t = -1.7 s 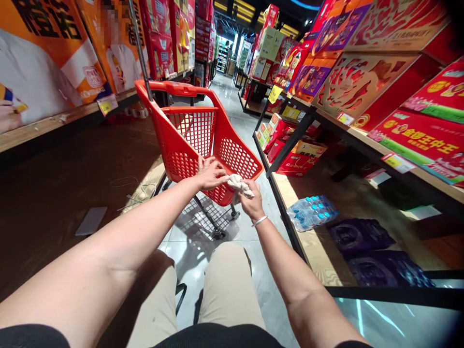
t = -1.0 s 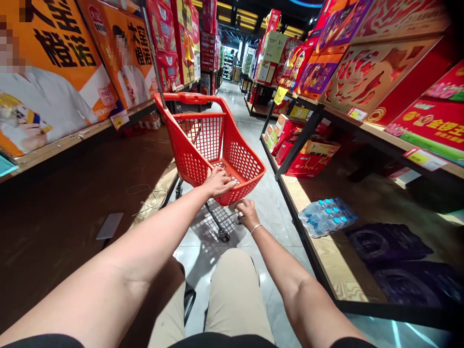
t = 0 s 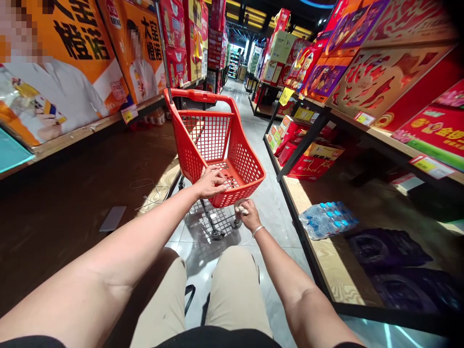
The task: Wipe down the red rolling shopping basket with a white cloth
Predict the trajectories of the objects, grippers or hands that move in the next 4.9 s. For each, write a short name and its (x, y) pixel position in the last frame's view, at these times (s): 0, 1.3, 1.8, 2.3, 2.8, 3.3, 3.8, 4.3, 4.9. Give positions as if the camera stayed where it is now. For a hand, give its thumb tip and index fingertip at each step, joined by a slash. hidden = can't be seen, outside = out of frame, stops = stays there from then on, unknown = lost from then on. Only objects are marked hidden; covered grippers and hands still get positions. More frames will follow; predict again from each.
red rolling shopping basket: (219, 151) (218, 154) (228, 155) (231, 152) (225, 151) (220, 151) (221, 151) (217, 152) (217, 154)
white cloth: (241, 208) (250, 182) (241, 186) (232, 189) (247, 183) (241, 184) (239, 183) (229, 195) (231, 203)
left hand: (225, 189)/(218, 192) (219, 190)/(220, 186) (219, 193)/(227, 180) (222, 189)/(228, 181) (219, 195)/(223, 182) (217, 196)/(223, 184) (214, 196)/(218, 181) (222, 194)/(227, 182) (216, 194)/(222, 187)
right hand: (242, 207)/(241, 204) (254, 186)/(251, 183) (238, 197)/(231, 190) (230, 200)/(223, 195) (248, 194)/(241, 186) (246, 188)/(238, 184) (245, 185)/(237, 183) (230, 201)/(225, 200) (231, 204)/(230, 201)

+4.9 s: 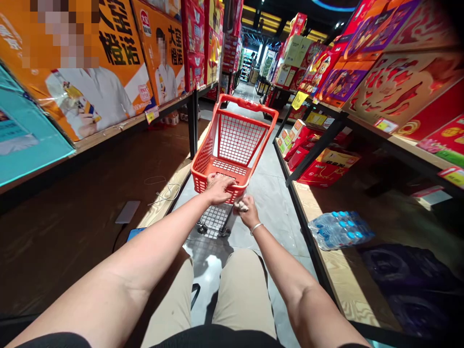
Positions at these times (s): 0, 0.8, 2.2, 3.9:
red rolling shopping basket: (231, 155) (231, 163) (240, 161) (234, 160)
white cloth: (241, 204) (245, 185) (230, 195) (263, 163)
left hand: (228, 194)/(234, 188) (217, 200)/(217, 198) (221, 195)/(224, 195) (229, 195)/(225, 197)
right hand: (241, 205)/(240, 202) (249, 184)/(245, 187) (229, 203)/(224, 199) (256, 172)/(259, 164)

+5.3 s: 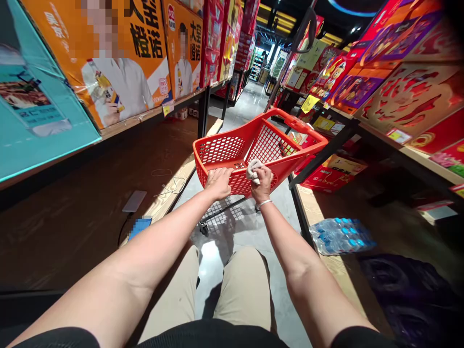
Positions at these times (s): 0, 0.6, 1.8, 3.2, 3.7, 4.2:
red rolling shopping basket: (250, 155) (260, 159) (265, 164) (268, 164) (271, 165) (274, 168)
white cloth: (254, 171) (262, 177) (285, 174) (263, 182) (263, 195) (260, 194)
left hand: (228, 184)/(232, 172) (226, 186)/(234, 172) (231, 192)/(238, 174) (240, 192)/(246, 175) (235, 190)/(242, 174) (236, 188)/(243, 173)
right hand: (252, 177)/(250, 172) (259, 179)/(259, 175) (268, 182)/(267, 165) (263, 185)/(260, 172) (262, 196)/(259, 192) (257, 201)/(251, 200)

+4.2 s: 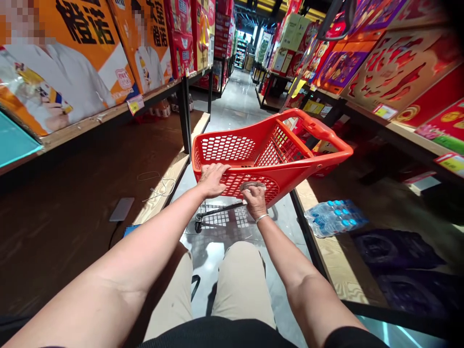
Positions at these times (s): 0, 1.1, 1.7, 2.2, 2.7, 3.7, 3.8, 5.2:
white cloth: (250, 188) (259, 169) (244, 172) (311, 160) (254, 192) (272, 200) (273, 201) (318, 152)
left hand: (223, 185)/(229, 169) (224, 191)/(233, 180) (228, 181)/(233, 171) (232, 179)/(232, 170) (246, 183)/(248, 169) (242, 181)/(245, 168) (242, 181)/(244, 168) (236, 180)/(242, 168)
right hand: (247, 196)/(241, 195) (262, 175)/(263, 161) (249, 174)/(240, 173) (315, 167)/(309, 156) (255, 197)/(248, 194) unknown

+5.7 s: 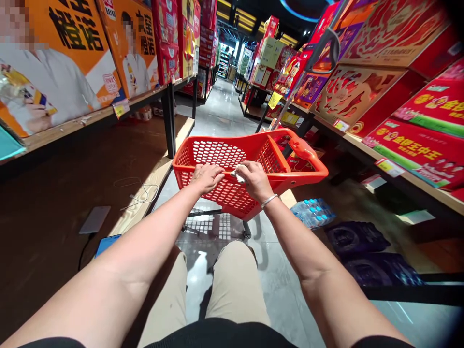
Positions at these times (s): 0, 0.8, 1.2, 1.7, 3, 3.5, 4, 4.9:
red rolling shopping basket: (241, 169) (243, 171) (247, 168) (244, 168) (237, 177) (243, 179) (246, 181) (253, 172)
white cloth: (239, 174) (304, 171) (249, 204) (307, 174) hidden (280, 163) (305, 190) (321, 188)
left hand: (223, 176)/(223, 175) (255, 178)/(257, 169) (254, 177)/(257, 168) (251, 178)/(256, 169) (260, 185)/(257, 187) (259, 184)/(257, 186) (264, 188)/(270, 179) (276, 184)/(280, 171)
right hand: (244, 174)/(237, 172) (307, 175)/(304, 166) (252, 206)/(245, 204) (305, 179)/(304, 168) unknown

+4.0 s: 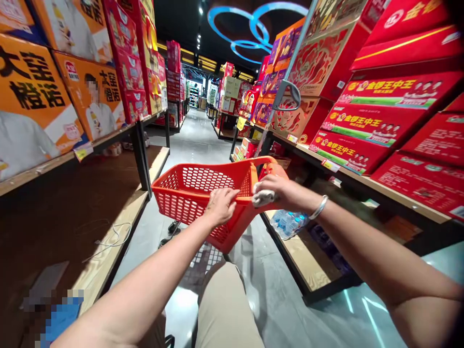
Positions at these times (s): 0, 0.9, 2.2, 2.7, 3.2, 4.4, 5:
red rolling shopping basket: (218, 199) (222, 190) (219, 190) (222, 189) (225, 190) hidden (199, 190)
white cloth: (263, 197) (277, 192) hidden (249, 190) (288, 173) hidden (234, 178)
left hand: (234, 203)/(239, 193) (243, 197)/(245, 185) (235, 193)/(233, 191) (231, 192)/(233, 184) (227, 191)/(223, 195) (185, 170)/(185, 159) (218, 193)/(220, 181)
right hand: (264, 198)/(257, 194) (276, 197)/(269, 190) unknown

